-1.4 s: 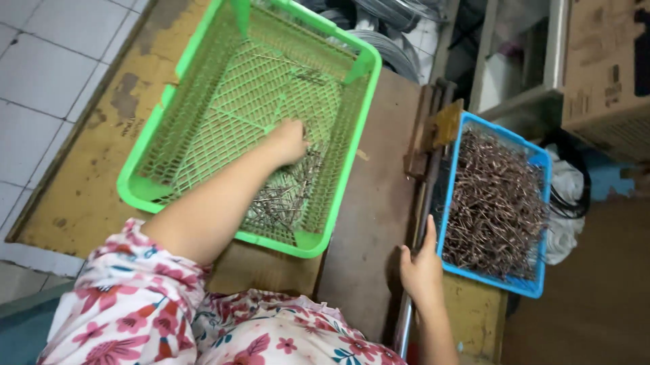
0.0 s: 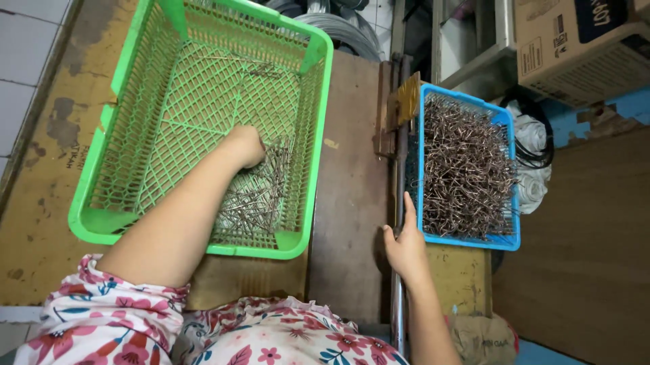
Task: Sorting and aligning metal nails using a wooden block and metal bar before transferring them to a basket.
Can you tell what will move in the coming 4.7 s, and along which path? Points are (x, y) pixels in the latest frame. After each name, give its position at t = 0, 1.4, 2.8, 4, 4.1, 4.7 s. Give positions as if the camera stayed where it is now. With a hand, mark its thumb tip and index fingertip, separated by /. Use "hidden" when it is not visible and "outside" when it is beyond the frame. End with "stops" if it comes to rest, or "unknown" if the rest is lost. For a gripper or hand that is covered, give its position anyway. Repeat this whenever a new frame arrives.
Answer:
long metal lever bar: (401, 198) (437, 210) (423, 205) (409, 209) stops
thin copper wire piece: hidden (373, 122) (396, 125) (401, 126) (401, 126) hidden
left hand: (263, 152)/(256, 149) (352, 132)/(356, 127) (386, 125)/(392, 120) (456, 203)/(465, 175) (455, 208)/(463, 177) (451, 206)/(461, 177)
right hand: (386, 231)/(406, 195) (423, 229)/(441, 188) (414, 230)/(431, 196) (402, 222)/(412, 211) (401, 223)/(411, 213) (398, 228)/(409, 220)

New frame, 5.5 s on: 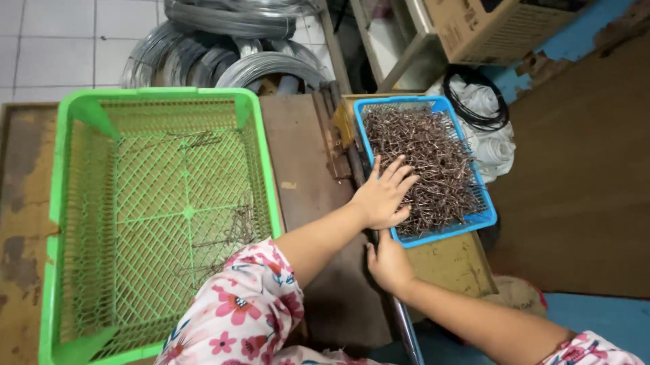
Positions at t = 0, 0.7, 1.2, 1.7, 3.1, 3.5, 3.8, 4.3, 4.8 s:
long metal lever bar: (372, 229) (370, 220) (368, 214) (380, 213) (370, 220) (367, 221) (364, 213) (357, 213) (358, 217)
left hand: (407, 211)/(414, 177) (357, 162)/(342, 138) (327, 144)/(330, 138) (328, 149)/(329, 142) (368, 149)/(341, 89) (242, 184)/(227, 157) (234, 203)/(229, 203) (247, 212)/(234, 208) (238, 216)/(241, 203)
right hand: (370, 245)/(378, 234) (370, 248)/(378, 215) (368, 250)/(374, 209) (380, 247)/(383, 199) (371, 253)/(378, 213) (366, 255)/(370, 212) (366, 253)/(370, 210) (356, 249)/(363, 207) (359, 250)/(364, 210)

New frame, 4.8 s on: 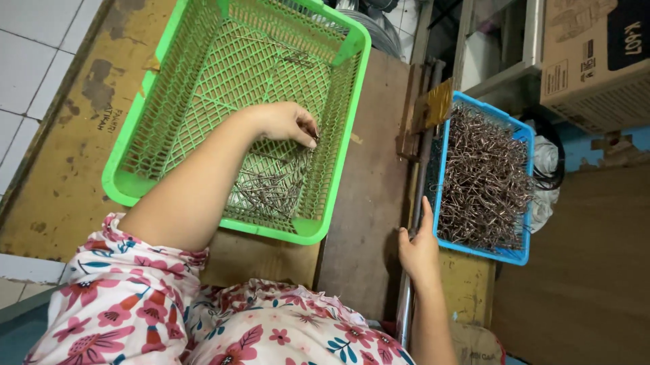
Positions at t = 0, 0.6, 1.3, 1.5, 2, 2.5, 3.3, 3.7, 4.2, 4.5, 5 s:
long metal lever bar: (416, 203) (418, 201) (420, 206) (436, 209) (443, 209) (440, 206) (426, 213) (420, 215) (413, 216) (414, 215) (426, 209)
thin copper wire piece: hidden hidden (385, 119) (403, 115) (411, 120) (420, 125) (433, 127) hidden hidden hidden hidden
left hand: (311, 148)/(316, 139) (311, 159)/(313, 149) (364, 129)/(365, 123) (384, 120)/(384, 114) (390, 120)/(392, 118) (410, 126)/(414, 122) (472, 203)/(482, 180) (468, 220)/(486, 189) (458, 220)/(487, 191) (458, 222)/(484, 192) (411, 161)/(422, 124)
right hand: (402, 232)/(425, 199) (403, 232)/(425, 198) (407, 234)/(430, 198) (421, 236)/(443, 199) (431, 238)/(448, 203) (429, 236)/(445, 202) (411, 229)/(427, 216) (401, 227)/(412, 235) (396, 226)/(402, 236) (398, 224)/(404, 235) (413, 234)/(436, 211)

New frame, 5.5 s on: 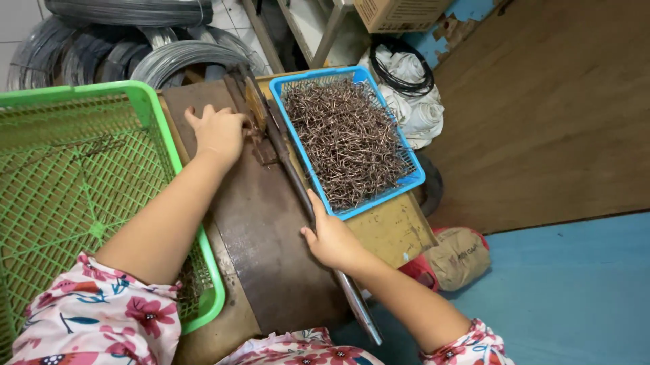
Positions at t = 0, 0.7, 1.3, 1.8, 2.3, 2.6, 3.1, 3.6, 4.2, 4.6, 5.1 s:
long metal lever bar: (304, 201) (306, 201) (303, 209) (307, 207) (296, 203) (302, 204) (306, 202) (308, 199) (308, 202) (317, 201) (312, 200)
thin copper wire piece: (250, 130) (249, 171) hidden hidden hidden hidden hidden hidden hidden hidden hidden
thin copper wire piece: hidden hidden hidden hidden hidden hidden hidden (166, 217) (216, 157) (244, 133) (252, 128)
left hand: (243, 130)/(247, 126) (240, 172)/(236, 173) (278, 102)/(234, 40) (130, 253)/(117, 226) (164, 265)/(128, 234) (156, 245)/(155, 241) (121, 204)/(144, 217) (158, 228)/(155, 217) (205, 176)/(205, 176) (229, 134)/(235, 133) (238, 136)/(242, 135)

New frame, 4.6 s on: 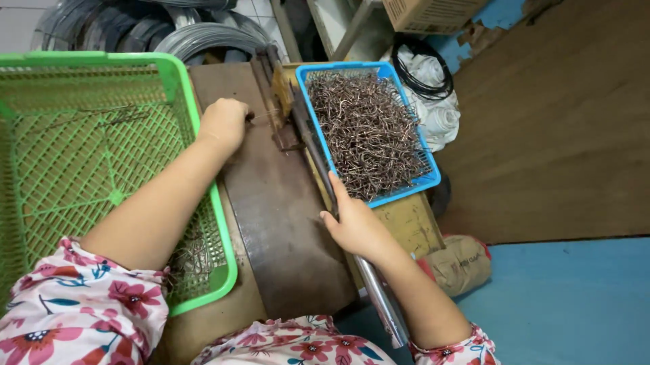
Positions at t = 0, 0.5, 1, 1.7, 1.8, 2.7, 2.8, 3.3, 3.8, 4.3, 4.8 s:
thin copper wire piece: (260, 117) (268, 111) (275, 114) (276, 114) (276, 113) (275, 116) (275, 116) hidden hidden hidden hidden
left hand: (245, 116)/(251, 116) (254, 119)/(258, 118) (265, 119)/(270, 116) (269, 121)/(276, 114) (269, 120)/(275, 113) (369, 174)/(368, 142) (369, 172)/(366, 143) (366, 176)/(364, 147) (363, 179)/(363, 146) (301, 136)/(293, 112) (258, 103)/(264, 108)
right hand: (325, 219)/(332, 176) (325, 218)/(331, 177) (324, 217)/(329, 177) (324, 217)/(328, 176) (324, 217)/(329, 176) (315, 215)/(332, 206) (314, 216)/(332, 205) (321, 215)/(328, 215) (320, 219)/(327, 219) (324, 215)/(332, 179) (323, 216)/(325, 174)

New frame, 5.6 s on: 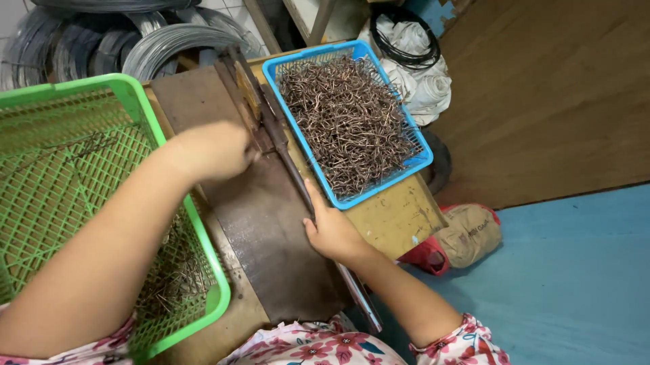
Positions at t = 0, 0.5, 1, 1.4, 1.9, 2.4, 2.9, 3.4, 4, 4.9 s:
thin copper wire piece: hidden hidden hidden hidden hidden (156, 207) (173, 183) (232, 121) (245, 120) (253, 121)
left hand: (253, 156)/(235, 162) (245, 134)/(180, 68) (143, 215)/(126, 203) (179, 221)/(172, 218) (128, 189)/(145, 188) (144, 188)/(161, 188) (175, 191)/(173, 180) (228, 133)/(227, 129) (233, 124)/(232, 123) (250, 127)/(251, 118)

